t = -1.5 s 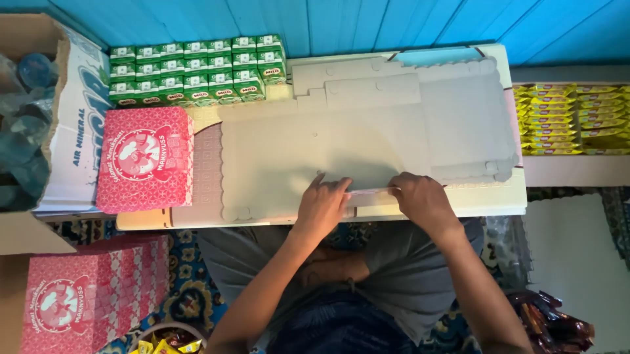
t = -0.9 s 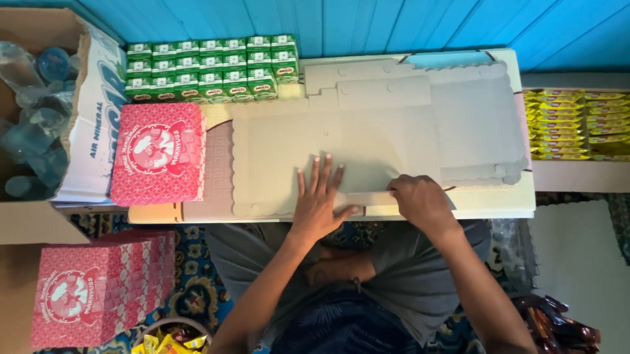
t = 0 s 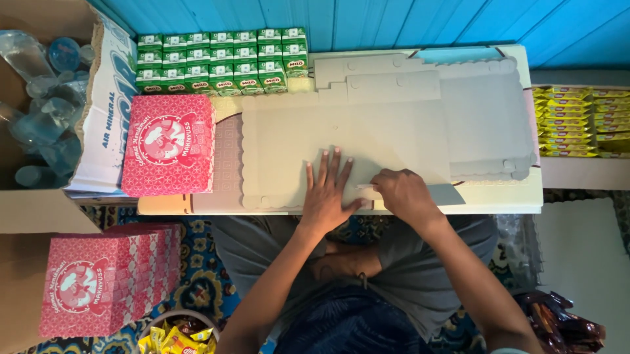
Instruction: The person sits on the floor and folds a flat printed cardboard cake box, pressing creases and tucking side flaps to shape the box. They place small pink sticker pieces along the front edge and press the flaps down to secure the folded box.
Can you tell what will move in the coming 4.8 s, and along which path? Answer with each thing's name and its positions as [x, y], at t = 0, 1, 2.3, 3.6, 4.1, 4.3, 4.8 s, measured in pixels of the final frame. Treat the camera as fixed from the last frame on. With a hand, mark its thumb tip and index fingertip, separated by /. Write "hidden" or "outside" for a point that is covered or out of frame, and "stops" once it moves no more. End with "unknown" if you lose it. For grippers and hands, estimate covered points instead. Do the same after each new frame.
left hand: [366, 199]/[350, 160] [364, 197]/[352, 158] [370, 186]/[367, 170] [382, 192]/[384, 184] [373, 186]/[377, 187] [372, 187]/[373, 188] [376, 184]/[374, 184]
right hand: [377, 188]/[376, 185] [361, 192]/[363, 189] [421, 188]/[424, 182] [407, 193]/[405, 184] [403, 189]/[404, 186] [404, 187]/[403, 183] [403, 188]/[401, 180]

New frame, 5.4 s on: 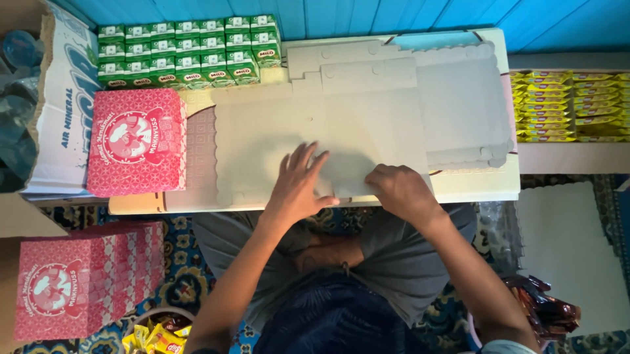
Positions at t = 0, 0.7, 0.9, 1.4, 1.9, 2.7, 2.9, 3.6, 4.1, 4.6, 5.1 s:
left hand: [337, 201]/[326, 153] [336, 203]/[317, 158] [335, 201]/[316, 157] [333, 201]/[315, 157] [332, 201]/[316, 156] [335, 200]/[316, 155] [334, 200]/[316, 156] [348, 193]/[343, 184] [343, 189]/[342, 173] [335, 179]/[340, 166] [336, 175]/[337, 159]
right hand: [374, 191]/[369, 181] [358, 178]/[356, 180] [350, 185]/[345, 181] [343, 182]/[342, 179] [371, 197]/[366, 179] [391, 180]/[387, 174] [393, 174]/[388, 168] [405, 188]/[399, 173] [402, 186]/[398, 167] [400, 180]/[393, 164] [396, 174]/[392, 158]

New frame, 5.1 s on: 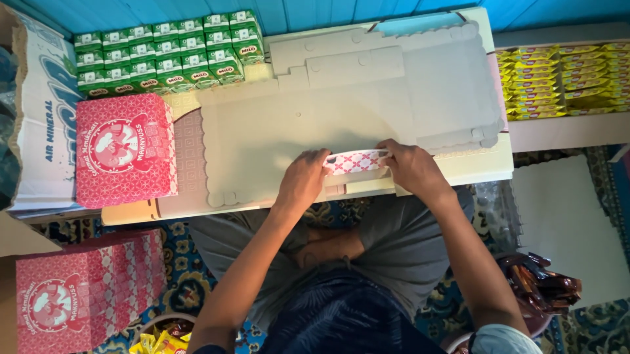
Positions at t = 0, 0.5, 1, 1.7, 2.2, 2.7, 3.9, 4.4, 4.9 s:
left hand: [327, 170]/[328, 153] [328, 170]/[328, 152] [323, 207]/[310, 175] [307, 195]/[303, 176] [327, 194]/[325, 171] [324, 180]/[334, 163] [316, 173]/[327, 165] [314, 174]/[324, 163] [314, 174]/[321, 166]
right hand: [388, 163]/[383, 148] [388, 162]/[381, 148] [405, 171]/[403, 153] [344, 243]/[340, 230] [333, 236]/[337, 232] stops

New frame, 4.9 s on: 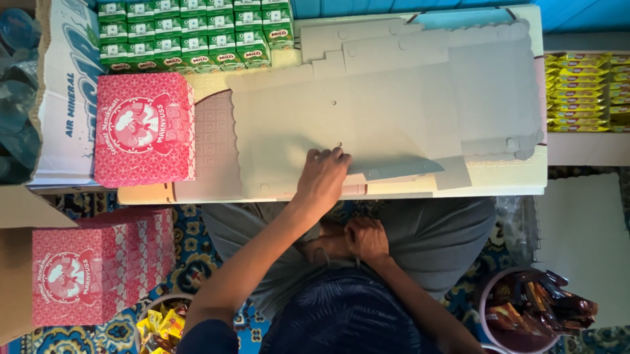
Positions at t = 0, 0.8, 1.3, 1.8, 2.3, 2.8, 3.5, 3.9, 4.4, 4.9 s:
left hand: [336, 171]/[344, 163] [335, 164]/[340, 161] [339, 166]/[342, 160] [330, 191]/[319, 161] [335, 194]/[318, 162] [336, 195]/[318, 163] [335, 193]/[319, 162] [335, 194]/[322, 167] stops
right hand: [346, 231]/[349, 228] [346, 232]/[350, 230] [346, 233]/[349, 231] [335, 218]/[337, 207] [325, 164]/[335, 170] [331, 166]/[338, 164] [342, 169]/[344, 162] [345, 159]/[351, 150] [351, 162]/[349, 155] [351, 161]/[347, 151]

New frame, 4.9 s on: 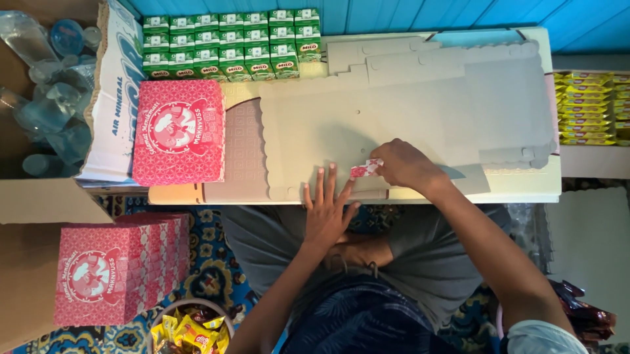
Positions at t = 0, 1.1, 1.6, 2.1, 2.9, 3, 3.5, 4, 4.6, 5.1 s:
right hand: [379, 171]/[373, 162] [362, 179]/[364, 175] [355, 177]/[360, 176] [367, 173]/[367, 171] [373, 173]/[371, 167] [373, 172]/[372, 165] [377, 174]/[375, 168] [377, 171]/[376, 166] [369, 172]/[366, 167] [354, 178]/[356, 177]

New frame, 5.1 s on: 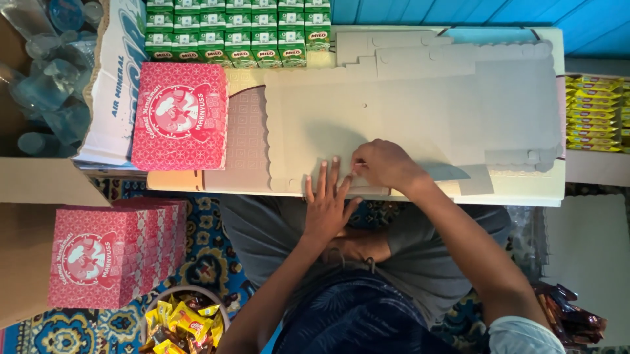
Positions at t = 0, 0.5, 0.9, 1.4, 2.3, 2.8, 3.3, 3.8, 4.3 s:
left hand: [362, 198]/[350, 176] [368, 197]/[355, 164] [381, 174]/[379, 166] [383, 167]/[381, 164] [381, 164]/[382, 162] [381, 167]/[382, 163] [377, 168]/[379, 165] [380, 168]/[381, 161] [343, 197]/[339, 167]
right hand: [358, 173]/[360, 172] [430, 218]/[436, 218] [429, 283]/[442, 264] [418, 304]/[454, 282] [409, 294]/[454, 278] [409, 293]/[454, 278] [406, 293]/[453, 278] [406, 292]/[453, 277] [398, 235]/[402, 203]

